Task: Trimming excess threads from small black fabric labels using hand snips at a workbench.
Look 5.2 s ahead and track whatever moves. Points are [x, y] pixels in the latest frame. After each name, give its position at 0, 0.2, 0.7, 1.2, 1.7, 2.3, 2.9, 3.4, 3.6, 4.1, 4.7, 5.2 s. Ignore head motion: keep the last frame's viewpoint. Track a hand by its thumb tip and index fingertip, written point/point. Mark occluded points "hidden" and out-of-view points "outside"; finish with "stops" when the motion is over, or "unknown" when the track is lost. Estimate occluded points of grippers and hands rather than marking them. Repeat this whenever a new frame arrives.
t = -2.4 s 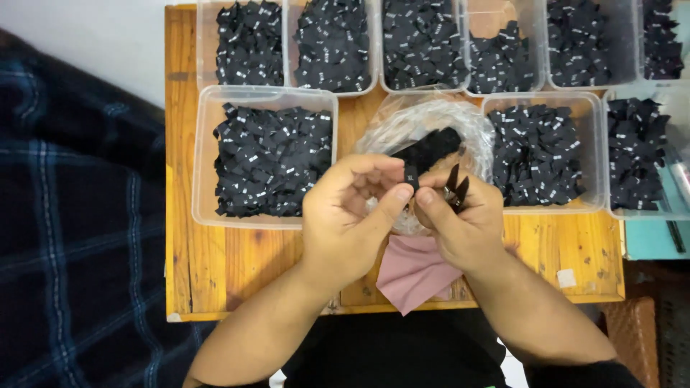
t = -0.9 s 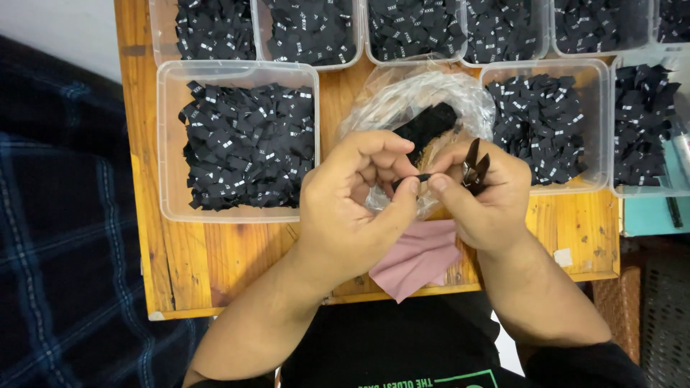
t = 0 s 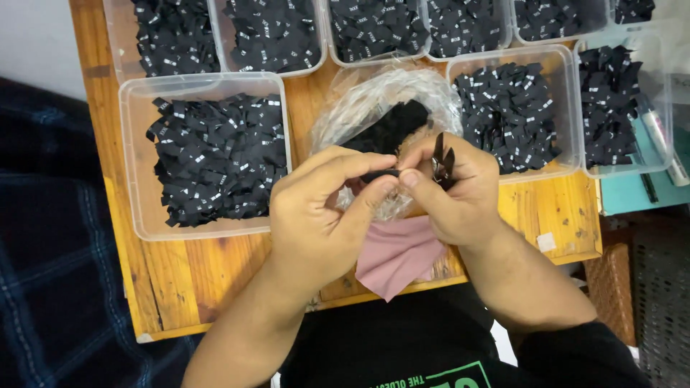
black metal thread snips: [442, 166] [439, 166] [543, 98] [526, 97] [290, 13] outside [405, 175] [396, 180] [395, 182] [395, 187] [394, 191] [393, 196]
small black fabric label: [382, 175] [380, 174] [291, 175] [97, 161] [16, 102] [63, 110] [344, 184] [348, 189] [352, 192] [354, 194] [361, 200] [348, 198]
left hand: [394, 178]/[389, 160] [391, 178]/[389, 162] [289, 174]/[280, 173] [88, 176]/[81, 170] [13, 117]/[11, 109] [58, 121]/[55, 112] [331, 185]/[339, 184] [339, 189]/[347, 191] [344, 193]/[351, 191] [349, 194]/[354, 196] [355, 200]/[360, 201] [354, 200]/[360, 202]
right hand: [403, 170]/[403, 173] [401, 170]/[402, 172] [515, 96]/[533, 102] [507, 96]/[523, 94] [259, 41]/[278, 48] [149, 10]/[187, 11] [386, 188]/[379, 161] [378, 196]/[374, 165] [378, 196]/[374, 165] [379, 202]/[372, 171] [377, 210]/[372, 179] [379, 208]/[376, 190]

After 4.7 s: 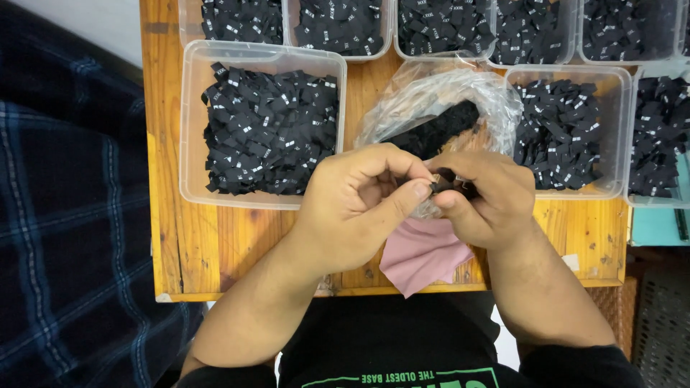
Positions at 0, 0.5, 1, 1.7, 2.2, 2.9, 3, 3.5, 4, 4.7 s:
black metal thread snips: [455, 183] [452, 188] [462, 172] [445, 178] [447, 179] [463, 169] [477, 172] [484, 163] [489, 154] [483, 171]
small black fabric label: [430, 185] [418, 182] [414, 167] [413, 164] [415, 168] [419, 166] [425, 166] [433, 164] [437, 157] [435, 171]
left hand: [425, 185]/[428, 187] [425, 185]/[430, 187] [418, 173]/[419, 162] [413, 167]/[418, 167] [417, 171]/[419, 169] [416, 169]/[422, 163] [416, 167]/[429, 159] [409, 169]/[429, 142] [412, 178]/[430, 146] [419, 171]/[430, 166]
right hand: [438, 199]/[430, 169] [440, 198]/[431, 181] [458, 182]/[442, 165] [435, 188]/[426, 175] [436, 190]/[426, 176] [449, 182]/[439, 154] [461, 181]/[443, 157] [452, 161]/[452, 166] [458, 153]/[456, 160] [450, 166]/[453, 143]

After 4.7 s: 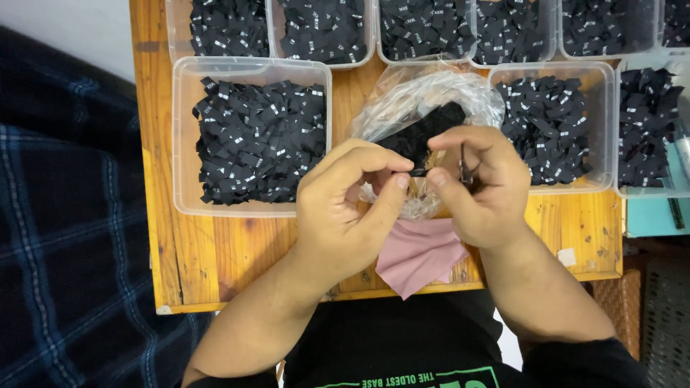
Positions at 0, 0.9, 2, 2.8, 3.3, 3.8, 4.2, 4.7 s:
small black fabric label: [416, 172] [413, 174] [417, 173] [415, 176] [410, 182] [412, 181] [413, 186] [409, 178]
left hand: [401, 173]/[411, 167] [409, 173]/[410, 147] [411, 179]/[412, 164] [413, 183]/[409, 155] [415, 188]/[416, 165] [426, 195]/[422, 175] [423, 193]/[423, 180] [414, 184]/[412, 171]
right hand: [434, 166]/[435, 144] [418, 176]/[418, 167] [437, 167]/[428, 168] [423, 173]/[425, 173] [434, 182]/[430, 184] [433, 175]/[429, 178] [438, 186]/[431, 184] [430, 186]/[421, 171]

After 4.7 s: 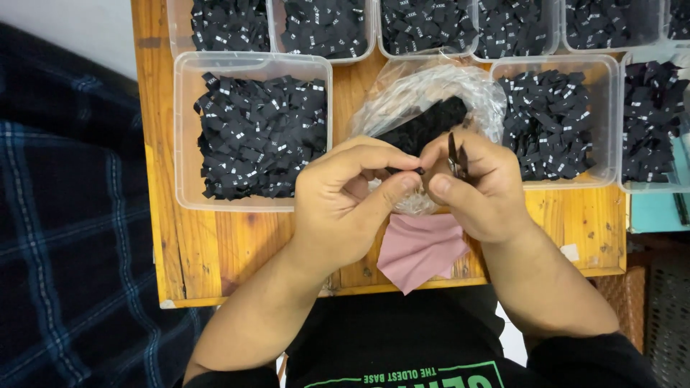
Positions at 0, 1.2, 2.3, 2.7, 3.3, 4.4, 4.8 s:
black metal thread snips: [458, 163] [456, 168] [446, 178] [447, 180] [459, 166] stops
right hand: [433, 179]/[423, 165] [442, 174]/[428, 158] [424, 192]/[432, 162] [423, 194]/[437, 179] [448, 174]/[439, 159] [432, 168]/[433, 168] [431, 168]/[433, 168]

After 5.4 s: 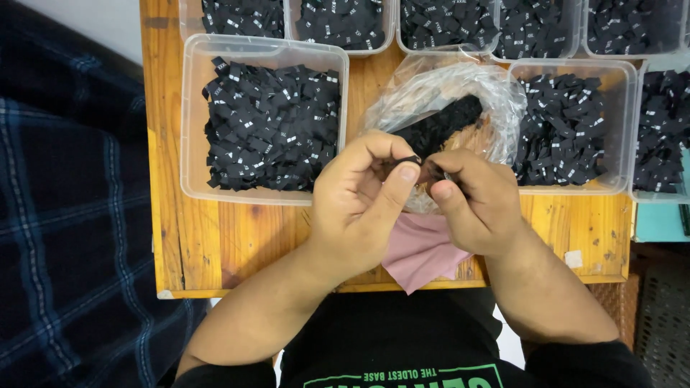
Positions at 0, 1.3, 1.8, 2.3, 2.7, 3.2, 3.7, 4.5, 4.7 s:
small black fabric label: [410, 161] [420, 170] [425, 170] [424, 170] [424, 170] [425, 171] [426, 176] [425, 173] [427, 170]
left hand: [407, 169]/[414, 166] [422, 174]/[421, 174] [422, 175]/[423, 175] [425, 174]/[424, 174] [425, 175]/[424, 175] [424, 177]/[422, 177] [429, 180]/[428, 181] [426, 178]/[424, 181] [426, 175]/[426, 178]

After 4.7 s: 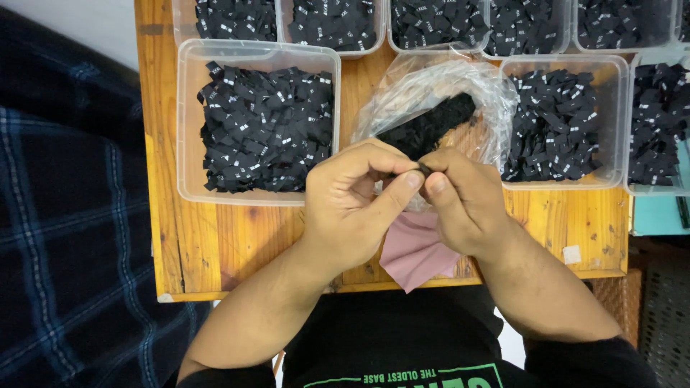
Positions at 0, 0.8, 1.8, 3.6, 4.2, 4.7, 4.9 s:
black metal thread snips: [427, 171] [482, 147] outside hidden [476, 244] [430, 213] [423, 204]
small black fabric label: [416, 168] [430, 158] hidden hidden hidden hidden hidden
left hand: [416, 173]/[416, 175] [415, 170]/[425, 144] [308, 155]/[326, 148] [161, 141]/[177, 131] outside [465, 330]/[448, 313] [433, 318]/[416, 299]
right hand: [436, 177]/[418, 181] [450, 155]/[448, 156] outside unknown

